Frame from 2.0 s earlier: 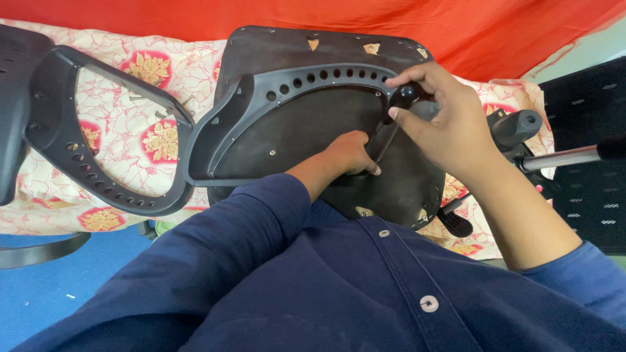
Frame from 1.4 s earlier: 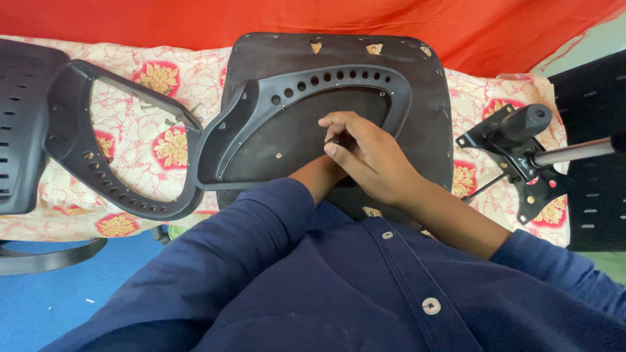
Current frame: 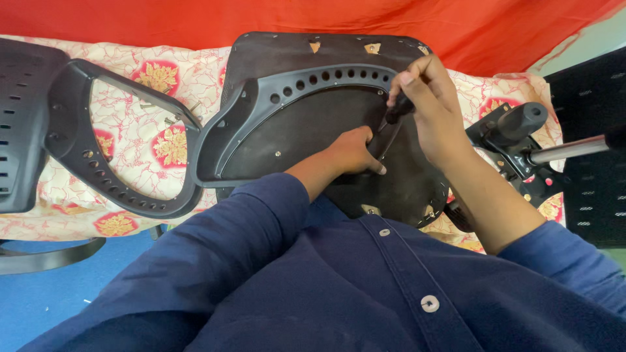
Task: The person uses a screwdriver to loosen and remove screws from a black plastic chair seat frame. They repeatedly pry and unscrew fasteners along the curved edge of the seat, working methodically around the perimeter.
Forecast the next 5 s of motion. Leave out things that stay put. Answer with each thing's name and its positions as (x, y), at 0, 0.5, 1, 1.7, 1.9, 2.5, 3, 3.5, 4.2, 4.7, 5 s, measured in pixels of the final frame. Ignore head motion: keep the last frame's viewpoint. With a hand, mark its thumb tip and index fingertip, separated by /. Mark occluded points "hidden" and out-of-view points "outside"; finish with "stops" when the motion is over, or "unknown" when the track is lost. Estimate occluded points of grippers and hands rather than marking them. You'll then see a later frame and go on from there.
black-handled screwdriver: (397, 110) (385, 103) (380, 104) (391, 116) (391, 112) (388, 116) (395, 117) (391, 116) (387, 111) (383, 112) (374, 108)
black plastic armrest frame with holes: (294, 91) (286, 93) (282, 93) (276, 92) stops
left hand: (380, 173)/(368, 147) (365, 188)/(357, 148) (309, 197)/(300, 172) (311, 196)/(284, 189) (309, 194)/(283, 188) (309, 194)/(282, 189) (309, 196)/(282, 190) (308, 196)/(283, 190) (309, 195)/(282, 188) (309, 195)/(283, 191) (310, 194)/(282, 194)
right hand: (407, 77)/(410, 82) (394, 77)/(389, 79) (390, 89)/(388, 75) (392, 112)/(406, 105) (387, 113)/(410, 96) (392, 104)/(408, 101) (402, 106)/(418, 89) (399, 112)/(421, 96) (392, 110)/(406, 91) (386, 105)/(397, 90) (377, 106)/(393, 76)

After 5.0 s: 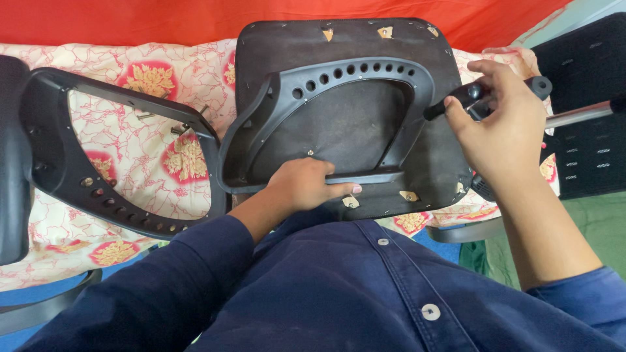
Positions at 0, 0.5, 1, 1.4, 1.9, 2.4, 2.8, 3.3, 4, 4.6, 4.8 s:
black-handled screwdriver: (445, 104) (438, 103) (432, 100) (442, 109) (437, 99) (458, 105) (464, 105) (458, 108) (466, 111) (529, 100) (515, 114)
black plastic armrest frame with holes: (317, 83) (318, 84) (318, 84) (319, 84) (319, 82) (321, 83) (321, 81) (324, 86) (331, 84) (326, 77) (329, 74)
left hand: (359, 192)/(321, 191) (359, 193)/(321, 189) (359, 193)/(323, 190) (361, 192)/(323, 187) (362, 190)/(324, 186) (358, 147)/(338, 170) (398, 132)/(398, 131) (409, 105)/(400, 137) (409, 107)/(404, 136) (397, 134)/(394, 126) (402, 130)/(396, 123)
right hand: (449, 101)/(471, 70) (455, 83)/(451, 70) (454, 83)/(446, 72) (474, 78)/(458, 86) (468, 75)/(451, 81) (510, 66)/(487, 67) (496, 73)/(496, 75) (458, 99)/(476, 87) (470, 101)/(460, 92) (527, 100)/(544, 77) (507, 118)/(521, 96)

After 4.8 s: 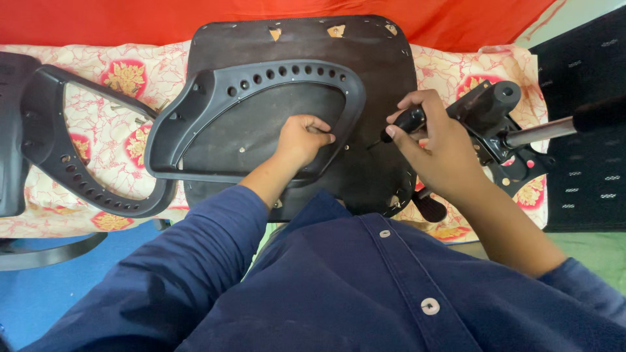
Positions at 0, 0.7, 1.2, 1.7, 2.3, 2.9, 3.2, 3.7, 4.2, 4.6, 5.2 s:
black-handled screwdriver: (401, 126) (404, 130) (406, 132) (403, 132) (408, 114) (377, 93) (365, 86) (345, 86) (329, 52) (335, 48) (345, 43)
black plastic armrest frame with holes: (251, 83) (250, 88) (250, 88) (245, 88) (249, 78) (261, 69) (262, 64) (258, 64) stops
left hand: (333, 139)/(328, 131) (326, 125)/(324, 128) (312, 111)/(314, 113) (349, 114)/(334, 106) (335, 79)/(341, 89) (322, 45)/(344, 85) (327, 44)/(350, 84) (327, 47)/(349, 89) (321, 44)/(345, 85) (317, 43)/(352, 85) (314, 43)/(344, 84)
right hand: (392, 131)/(406, 108) (397, 139)/(411, 116) (398, 141)/(412, 116) (394, 141)/(408, 117) (398, 119)/(417, 96) (368, 102)/(386, 84) (356, 97)/(375, 78) (337, 100)/(337, 77) (314, 44)/(324, 48) (304, 56)/(304, 84) (321, 41)/(330, 40)

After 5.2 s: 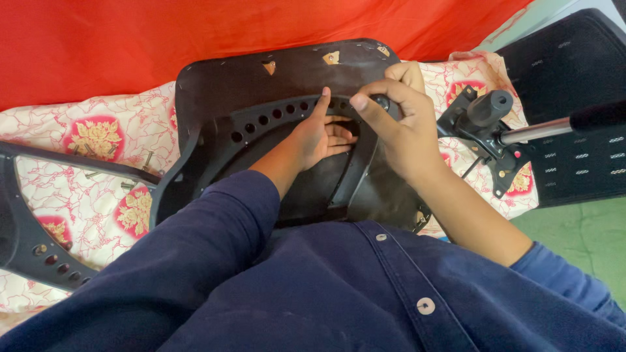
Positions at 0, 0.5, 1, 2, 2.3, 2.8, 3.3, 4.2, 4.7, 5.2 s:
black-handled screwdriver: (378, 104) (393, 80) (379, 78) (391, 88) (392, 87) (388, 87) (387, 86) (357, 107) (340, 119) (325, 129)
left hand: (322, 90)/(350, 122) (327, 119)/(325, 85) (325, 121)/(337, 80) (328, 120)/(338, 82) (329, 120)/(335, 83) (329, 121)/(335, 84) (329, 120)/(335, 84) (328, 121)/(332, 87) (325, 119)/(331, 84) (324, 119)/(329, 92)
right hand: (355, 104)/(361, 100) (396, 58)/(409, 27) (400, 56)/(385, 52) (418, 61)/(404, 74) (420, 57)/(404, 70) (411, 58)/(395, 73) (406, 59)/(392, 70) (323, 159)/(327, 168) (325, 120)/(332, 118) (307, 132)/(313, 126)

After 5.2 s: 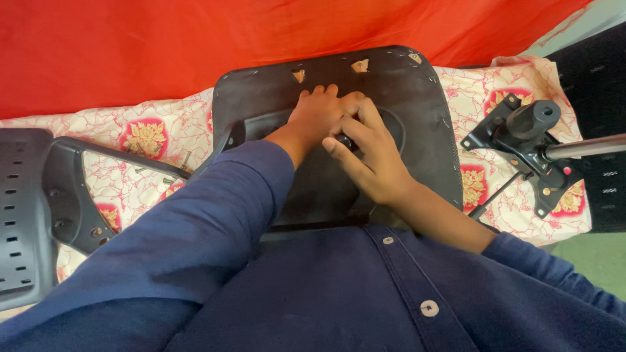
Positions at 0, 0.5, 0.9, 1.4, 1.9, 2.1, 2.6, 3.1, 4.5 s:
black-handled screwdriver: (346, 143) (369, 128) (387, 115) (385, 132) (385, 133) (377, 140) (377, 135) (373, 136) (369, 139)
black plastic armrest frame with holes: (291, 119) (290, 120) (286, 117) (298, 122) (316, 114) stops
left hand: (353, 126)/(361, 98) (343, 130)/(361, 94) (352, 130)/(358, 93) (349, 129)/(346, 104) (355, 125)/(339, 105) (353, 125)/(338, 106) (356, 128)/(346, 94) (356, 128)/(342, 105) (354, 130)/(339, 108)
right hand: (328, 145)/(334, 139) (339, 133)/(341, 151) (406, 67)/(386, 97) (389, 127)/(414, 128) (391, 137)/(408, 137) (374, 153)/(387, 137) (376, 144)/(397, 123) (390, 167)/(372, 154) (372, 158)/(370, 144)

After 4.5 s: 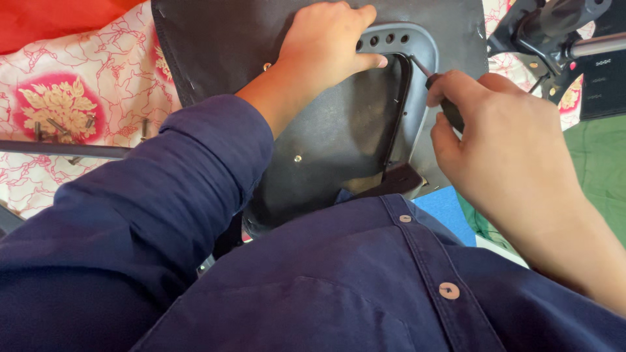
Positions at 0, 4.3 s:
black-handled screwdriver: (438, 89) (456, 116)
left hand: (381, 66)/(357, 33) (383, 63)/(377, 21)
right hand: (443, 118)/(441, 97) (490, 107)/(437, 107)

